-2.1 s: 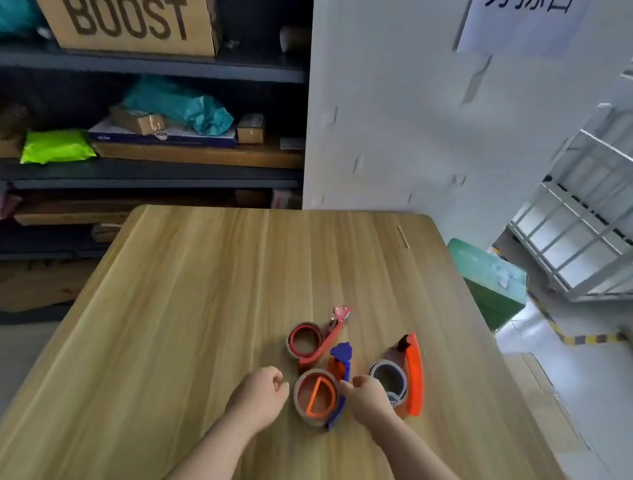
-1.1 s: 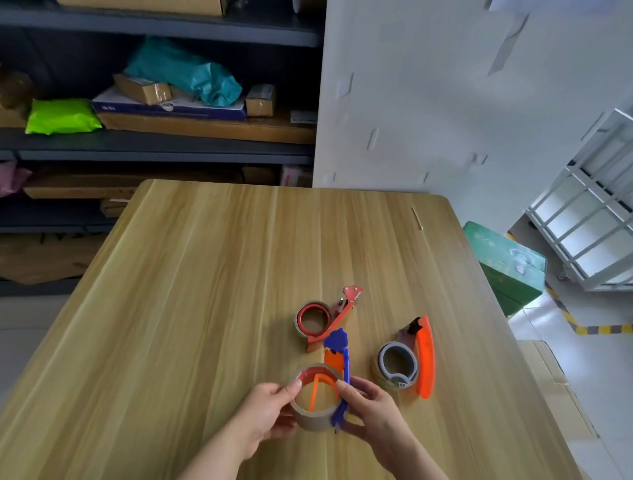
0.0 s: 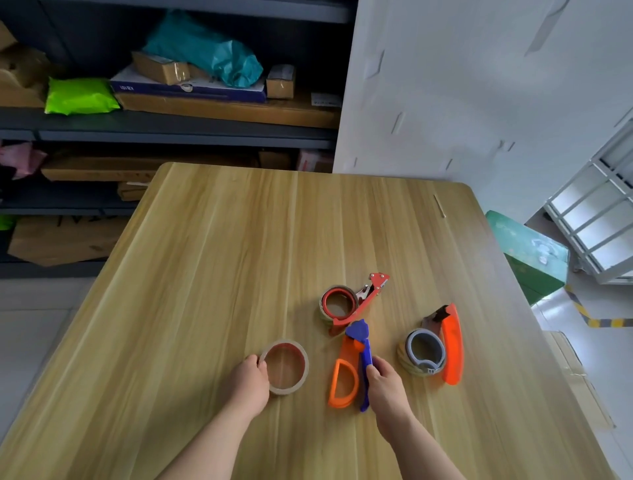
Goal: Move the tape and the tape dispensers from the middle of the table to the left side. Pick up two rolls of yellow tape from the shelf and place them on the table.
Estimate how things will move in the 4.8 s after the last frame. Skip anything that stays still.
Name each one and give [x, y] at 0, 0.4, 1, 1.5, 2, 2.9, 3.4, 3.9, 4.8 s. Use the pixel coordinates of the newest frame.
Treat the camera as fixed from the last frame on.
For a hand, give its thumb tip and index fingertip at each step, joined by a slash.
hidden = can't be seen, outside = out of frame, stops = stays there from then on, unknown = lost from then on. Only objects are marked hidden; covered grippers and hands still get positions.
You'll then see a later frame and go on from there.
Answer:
left hand: [256, 356]/[263, 365] [254, 347]/[247, 335] [21, 336]/[23, 313] outside outside outside outside outside outside
right hand: [371, 368]/[356, 364] [349, 347]/[358, 332] [117, 296]/[128, 255] outside outside outside outside outside outside

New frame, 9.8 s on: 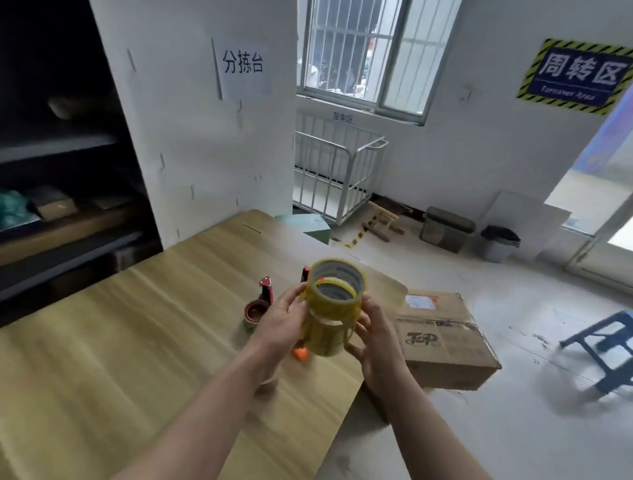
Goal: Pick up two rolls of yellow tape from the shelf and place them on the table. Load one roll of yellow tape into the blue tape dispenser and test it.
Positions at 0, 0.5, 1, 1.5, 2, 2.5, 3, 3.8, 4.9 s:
blue and orange tape dispenser: [301, 352] [301, 352] [301, 352] [301, 352] [301, 352] [301, 352] [301, 352] [301, 352] [297, 298]
yellow tape roll: [334, 288] [306, 258] [271, 278] [228, 288] [204, 317] [202, 331] [205, 308] [254, 314] [283, 309]
yellow tape roll: [325, 335] [321, 288] [299, 298] [252, 304] [225, 325] [219, 328] stops
left hand: [306, 295]/[314, 281] [279, 269]/[286, 261] [249, 298]/[253, 285] [206, 307]/[211, 298] [184, 324]/[190, 328] [183, 337]/[182, 342] [180, 316]/[188, 312] [248, 320]/[237, 305] [273, 306]/[271, 306]
right hand: [364, 294]/[344, 292] [327, 254]/[313, 261] [287, 268]/[273, 284] [244, 281]/[237, 297] [220, 309]/[217, 319] [212, 321]/[198, 326] [218, 298]/[211, 306] [271, 312]/[255, 301] [297, 295]/[297, 303]

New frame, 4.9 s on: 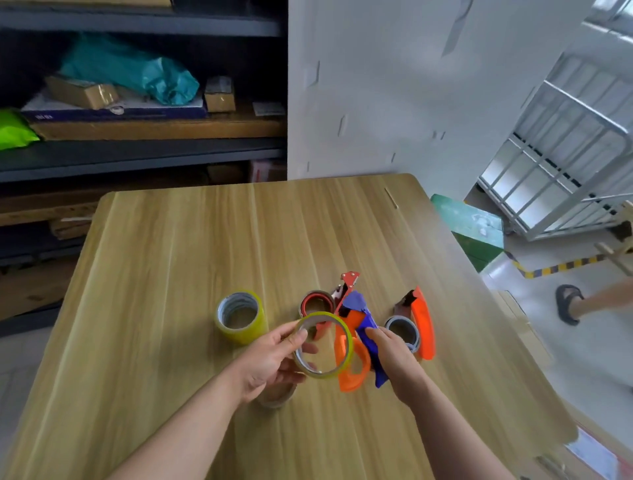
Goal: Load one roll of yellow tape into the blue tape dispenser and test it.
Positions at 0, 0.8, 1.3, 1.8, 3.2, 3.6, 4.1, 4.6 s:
blue and orange tape dispenser: [358, 339] [321, 302] [321, 290] [324, 284] [343, 308] [329, 333] [317, 324] [313, 314]
yellow tape roll: [322, 344] [306, 331] [319, 321] [328, 313] [370, 339] [352, 363] [328, 362] hidden
left hand: [308, 334]/[315, 328] [296, 305]/[297, 317] [283, 299]/[292, 286] [292, 304]/[302, 285] [180, 208]/[191, 213] [218, 203]/[212, 219] [242, 211]/[247, 187] [250, 189]/[267, 170]
right hand: [365, 331]/[359, 341] [321, 307]/[317, 294] [329, 290]/[312, 302] [339, 274]/[318, 295] [358, 293]/[343, 316] [340, 331]/[325, 317] [310, 353]/[330, 338] [309, 332]/[321, 327]

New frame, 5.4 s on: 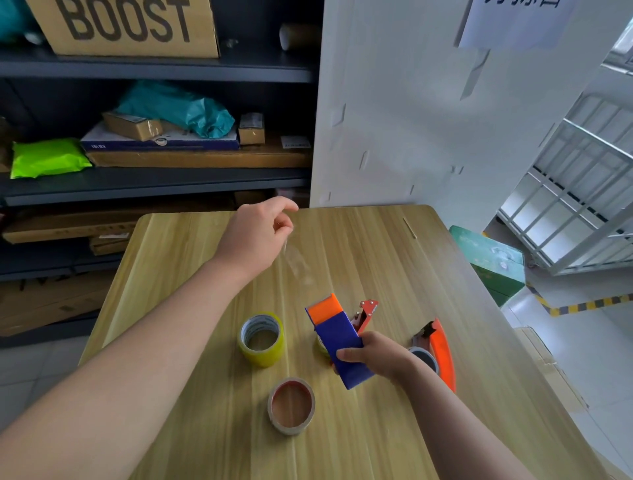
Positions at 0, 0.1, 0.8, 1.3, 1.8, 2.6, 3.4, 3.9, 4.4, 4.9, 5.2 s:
blue and orange tape dispenser: [337, 337] [340, 333] [361, 289] [358, 281] [346, 268] [338, 277] [362, 289] [418, 315] [560, 419] [624, 474] [615, 471]
yellow tape roll: hidden hidden [351, 334] hidden hidden [364, 300] [378, 311] [439, 336] [593, 435] outside outside
left hand: [287, 223]/[295, 203] [299, 226]/[303, 206] [350, 313]/[356, 307] [346, 323]/[352, 313] [359, 306]/[334, 301] [333, 299]/[327, 311] [346, 329]/[336, 321] [406, 364]/[401, 357] outside outside outside
right hand: [336, 353]/[343, 349] [336, 344]/[341, 345] [368, 292]/[345, 292] [368, 283]/[344, 284] [353, 283]/[329, 287] [343, 300]/[341, 309] [369, 299]/[370, 299] [435, 328]/[430, 327] [588, 427]/[579, 413] outside [622, 474]/outside

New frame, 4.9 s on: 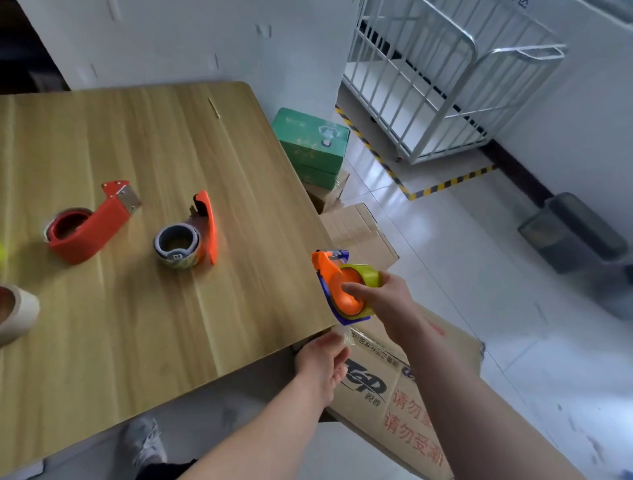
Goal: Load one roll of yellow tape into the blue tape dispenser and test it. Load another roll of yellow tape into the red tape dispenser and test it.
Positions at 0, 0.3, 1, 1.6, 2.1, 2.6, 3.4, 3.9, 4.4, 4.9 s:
yellow tape roll: [360, 287] [358, 286] [349, 286] [346, 287] [344, 289] [344, 288] [359, 288] stops
red tape dispenser: [91, 226] [91, 226] [91, 226] [91, 226] [91, 226] [91, 226] [91, 226] [91, 226] [95, 222] [66, 212]
left hand: [345, 338]/[348, 340] [347, 338]/[350, 337] [342, 330]/[345, 330] [330, 336]/[339, 326] [321, 316]/[342, 323] [320, 313]/[335, 331] [6, 248]/[13, 247] outside [41, 228]/[44, 225] [20, 222]/[34, 228]
right hand: [339, 284]/[356, 275] [342, 287]/[360, 279] [334, 288]/[352, 276] [330, 291]/[345, 278] [328, 294]/[344, 285] [328, 283]/[358, 260] [60, 226]/[96, 214] [52, 235]/[70, 240] [87, 236]/[82, 247] [43, 216]/[68, 216]

